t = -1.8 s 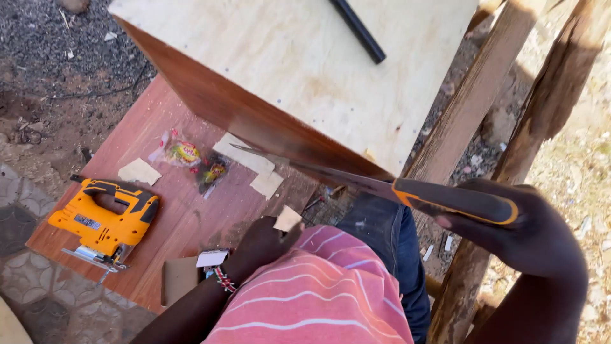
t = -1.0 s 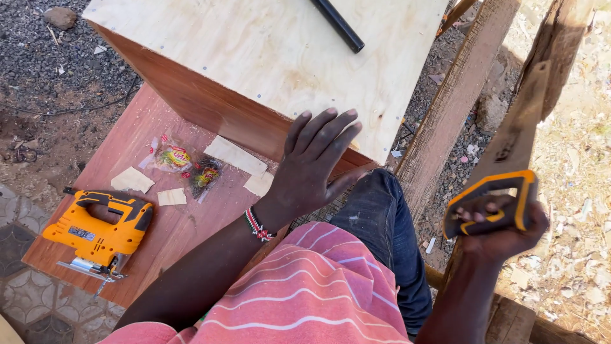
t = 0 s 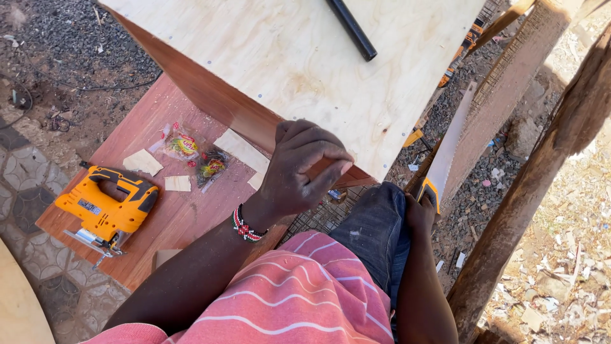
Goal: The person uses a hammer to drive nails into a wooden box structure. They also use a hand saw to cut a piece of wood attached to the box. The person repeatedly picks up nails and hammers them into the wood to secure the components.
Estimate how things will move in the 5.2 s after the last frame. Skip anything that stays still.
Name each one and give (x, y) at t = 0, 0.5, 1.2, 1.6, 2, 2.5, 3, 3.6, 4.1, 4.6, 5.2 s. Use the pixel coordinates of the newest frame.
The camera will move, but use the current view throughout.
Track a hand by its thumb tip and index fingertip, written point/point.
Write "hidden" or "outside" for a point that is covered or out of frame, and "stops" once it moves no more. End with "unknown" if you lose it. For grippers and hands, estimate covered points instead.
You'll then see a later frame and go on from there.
hand saw with orange and black handle: (447, 153) (452, 154) (447, 155) (411, 166) stops
black hammer: (346, 17) (346, 17) (346, 17) (346, 17) (346, 17) (346, 17) (346, 17) (346, 17) (346, 17) (311, 6) (388, 57)
small steel nail: hidden hidden hidden hidden hidden hidden hidden (319, 48) (323, 62) (318, 59) (333, 112)
left hand: (348, 161)/(348, 160) (280, 158)/(277, 132) (360, 183)/(313, 132) (340, 178)/(354, 162) (322, 44)/(323, 45) (319, 49)/(323, 54) (324, 57)/(327, 58) (320, 54)/(330, 32) (327, 63)/(327, 60) (323, 62)/(324, 54) (338, 109)/(339, 109)
right hand: (404, 192)/(419, 195) (419, 188)/(433, 188) (417, 182)/(431, 181) (461, 113)/(471, 108) outside outside outside (339, 52)/(343, 46) (333, 57)/(350, 35) (351, 41)/(375, 20) (409, 103)/(415, 110)

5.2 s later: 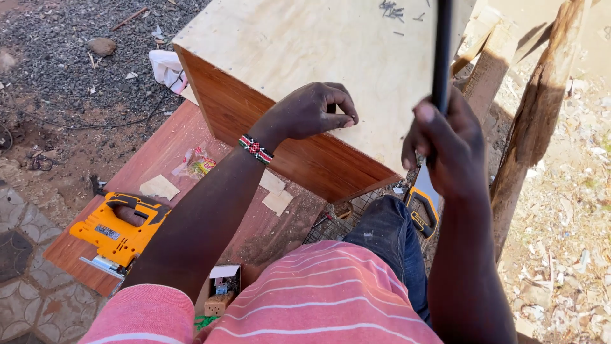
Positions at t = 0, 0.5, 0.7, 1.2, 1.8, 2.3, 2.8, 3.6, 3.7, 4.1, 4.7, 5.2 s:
black hammer: (443, 57) (413, 215) (458, 204) (402, 190) (502, 191) (455, 199) (421, 194) (443, 185) (510, 185) (418, 206) (421, 237) (426, 226)
small steel nail: (354, 123) (370, 141) (371, 141) (373, 147) (370, 149) (367, 150) (367, 150) (367, 150) (367, 150) (367, 150) hidden hidden
left hand: (353, 124)/(352, 125) (369, 142)/(369, 142) (370, 143)/(369, 143) (372, 149)/(371, 149) (370, 150)/(371, 150) (356, 138)/(377, 133) (356, 137)/(379, 134) (359, 137)/(381, 134) (356, 136)/(379, 134) (370, 118)/(376, 120) (375, 26)/(379, 23) (386, 52)/(389, 43)
right hand: (421, 109)/(424, 116) (396, 243)/(395, 233) (420, 239)/(422, 210) (411, 224)/(390, 225) (462, 238)/(432, 230) (425, 252)/(414, 257) (429, 233)/(420, 259) (443, 232)/(428, 255) (486, 238)/(450, 240) (410, 240)/(402, 256) (391, 270)/(395, 280) (401, 255)/(401, 270)

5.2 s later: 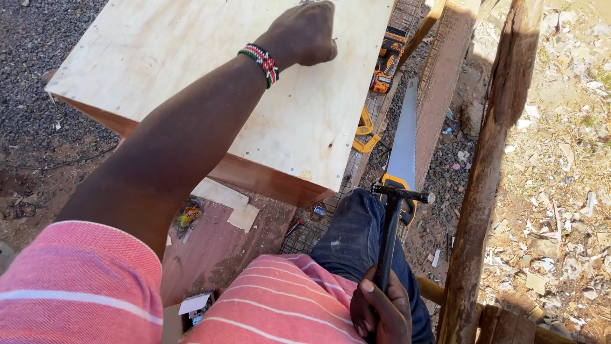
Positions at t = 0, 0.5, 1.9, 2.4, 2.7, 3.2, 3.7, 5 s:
black hammer: (388, 244) (384, 252) (441, 258) (364, 250) (424, 263) (373, 251) (412, 233) (345, 237)
small steel nail: (335, 40) (329, 172) (330, 194) (324, 198) (324, 198) (324, 198) (324, 198) hidden
left hand: (321, 51)/(322, 41) (327, 168)/(335, 169) (330, 192)/(333, 192) (318, 182)/(341, 176) (317, 179)/(339, 175) (318, 176)/(341, 175) (310, 171)/(336, 173) outside
right hand: (363, 282)/(366, 297) (380, 287)/(359, 300) (408, 309)/(390, 302) (379, 287)/(374, 304) (399, 320)/(392, 318) (392, 300)/(387, 319) (399, 282)/(391, 300) (354, 257)/(343, 273)

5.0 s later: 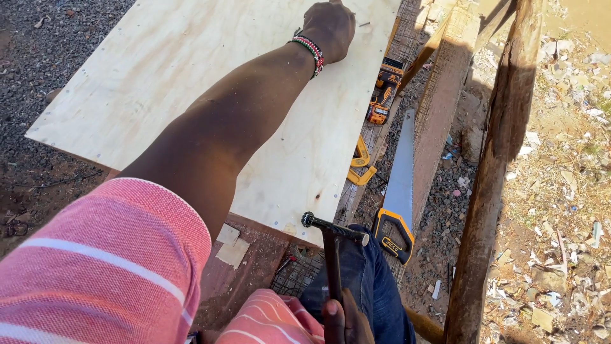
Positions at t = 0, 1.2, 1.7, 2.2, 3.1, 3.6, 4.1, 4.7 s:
black hammer: (333, 272) (352, 272) (264, 246) (225, 208) (245, 225) (228, 228) (294, 231) (344, 194)
left hand: (327, 37)/(333, 27) (189, 194)/(196, 192) (189, 190)/(192, 194) (191, 194)/(195, 196) (168, 202)/(161, 159) (175, 199)/(170, 159) (172, 201)/(167, 160) (197, 161)/(206, 138)
right hand: (341, 296)/(330, 311) (351, 302)/(334, 318) (275, 292)/(269, 302) (240, 264)/(246, 281) (256, 286)/(260, 297) (255, 283)/(265, 304) (253, 305)/(262, 296) (338, 214)/(320, 231)

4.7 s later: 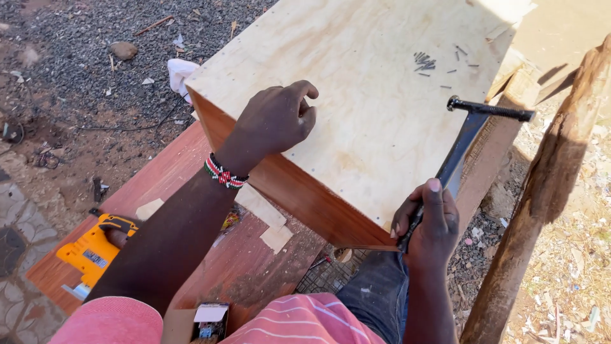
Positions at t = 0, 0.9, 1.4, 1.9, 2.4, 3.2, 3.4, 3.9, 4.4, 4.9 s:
black hammer: (449, 167) (483, 167) (466, 170) (334, 156) (235, 96) (234, 123) (264, 60) (270, 83) (238, 119) (323, 119)
small steel nail: hidden hidden (234, 37) (212, 87) (213, 89) (212, 97) (207, 97) (207, 98) hidden hidden
left hand: (311, 112)/(320, 96) (436, 70)/(441, 70) (228, 37)/(241, 35) (208, 88)/(214, 87) (210, 91)/(215, 87) (209, 97)/(214, 96) (202, 99)/(210, 96) (190, 99)/(196, 68) (193, 96)/(196, 59) (193, 91)/(198, 64)
right hand: (439, 183)/(412, 196) (447, 182)/(430, 193) (436, 183)/(419, 192) (332, 190)/(318, 200) (242, 136)/(252, 156) (243, 147)/(265, 171) (249, 130)/(260, 141) (259, 150)/(278, 150) (253, 149)/(274, 173) (322, 150)/(323, 176)

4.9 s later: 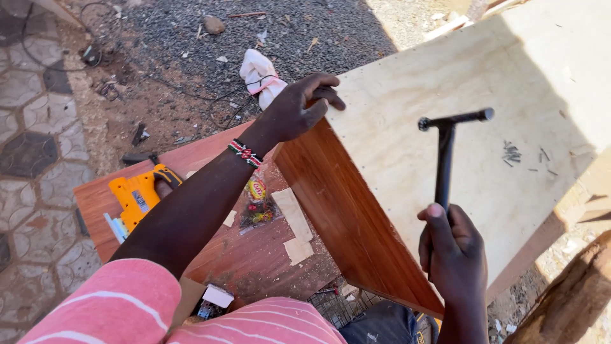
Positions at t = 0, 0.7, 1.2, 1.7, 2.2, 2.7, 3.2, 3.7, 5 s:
black hammer: (443, 177) (549, 268) (547, 261) (546, 259) (449, 219) (371, 165) (410, 158) (461, 154) (390, 178)
small steel nail: hidden hidden hidden (405, 74) (347, 128) (345, 131) (343, 140) (343, 136) (343, 142)
left hand: (324, 103)/(338, 83) (485, 147)/(488, 153) (482, 149)/(491, 150) (398, 72)/(407, 75) (349, 128)/(347, 130) (346, 133)/(344, 135) (344, 135)/(343, 141) (342, 133)/(347, 138) (331, 130)/(357, 100)
right hand: (432, 203)/(417, 225) (518, 280)/(484, 273) (520, 273)/(488, 266) (514, 270)/(483, 264) (433, 249)/(411, 250) (374, 192)/(381, 221) (404, 194)/(395, 217) (420, 198)/(402, 207) (391, 205)/(405, 235)

